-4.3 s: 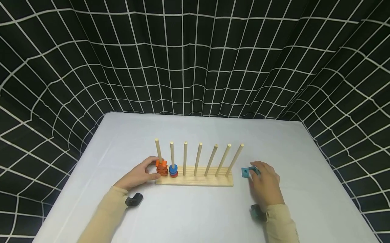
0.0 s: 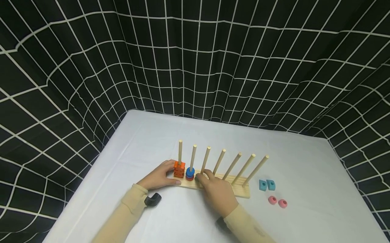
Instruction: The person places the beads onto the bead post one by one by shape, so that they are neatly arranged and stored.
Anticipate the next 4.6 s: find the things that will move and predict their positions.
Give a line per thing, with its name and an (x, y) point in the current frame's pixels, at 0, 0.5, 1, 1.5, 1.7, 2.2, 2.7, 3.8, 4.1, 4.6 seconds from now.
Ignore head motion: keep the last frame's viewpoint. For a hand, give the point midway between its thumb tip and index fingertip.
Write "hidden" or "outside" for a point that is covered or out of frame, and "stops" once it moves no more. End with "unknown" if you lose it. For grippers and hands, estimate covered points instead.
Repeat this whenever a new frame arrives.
teal block bead: (271, 185) (271, 184) (271, 184) (271, 184) (272, 184) (285, 165) (257, 142) (205, 153) (205, 158) (199, 176)
right hand: (204, 180) (256, 187) (273, 184) (272, 186) (274, 185) (287, 168) (263, 145) (210, 161) (212, 165) (209, 181)

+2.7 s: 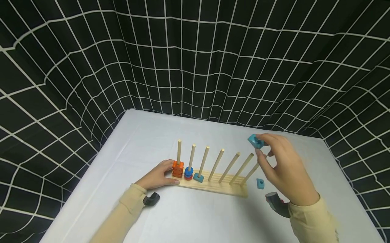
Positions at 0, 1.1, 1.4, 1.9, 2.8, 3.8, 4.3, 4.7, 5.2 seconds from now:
teal block bead: (256, 141) (204, 153) (203, 158) (198, 176) stops
teal block bead: (260, 184) (260, 184) (260, 184) (260, 184) (259, 180) (279, 150) (221, 140) (207, 144) (206, 144)
right hand: (262, 144) (209, 160) (211, 164) (208, 180) (265, 179) (286, 153) (228, 144) (212, 148) (211, 147)

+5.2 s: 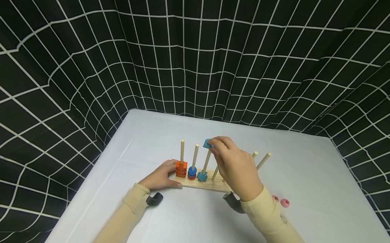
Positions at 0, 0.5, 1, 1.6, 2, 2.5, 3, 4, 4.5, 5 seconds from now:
teal block bead: (208, 144) (207, 157) (201, 174) stops
pink round bead: (285, 202) (285, 202) (285, 202) (285, 202) (284, 202) (284, 202) (288, 194) (227, 148) (223, 155) hidden
right hand: (214, 147) (213, 160) (207, 175) (235, 186) (274, 194) (285, 201) (294, 194) (231, 150) (225, 155) (218, 170)

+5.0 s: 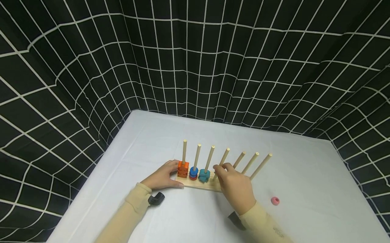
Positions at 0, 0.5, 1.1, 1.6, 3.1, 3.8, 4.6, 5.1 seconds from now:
pink round bead: (275, 200) (275, 200) (275, 200) hidden (293, 170) (251, 150) (227, 148) (222, 159)
right hand: (219, 170) (215, 178) (217, 183) (261, 197) (296, 170) (256, 150) (230, 150) (226, 160)

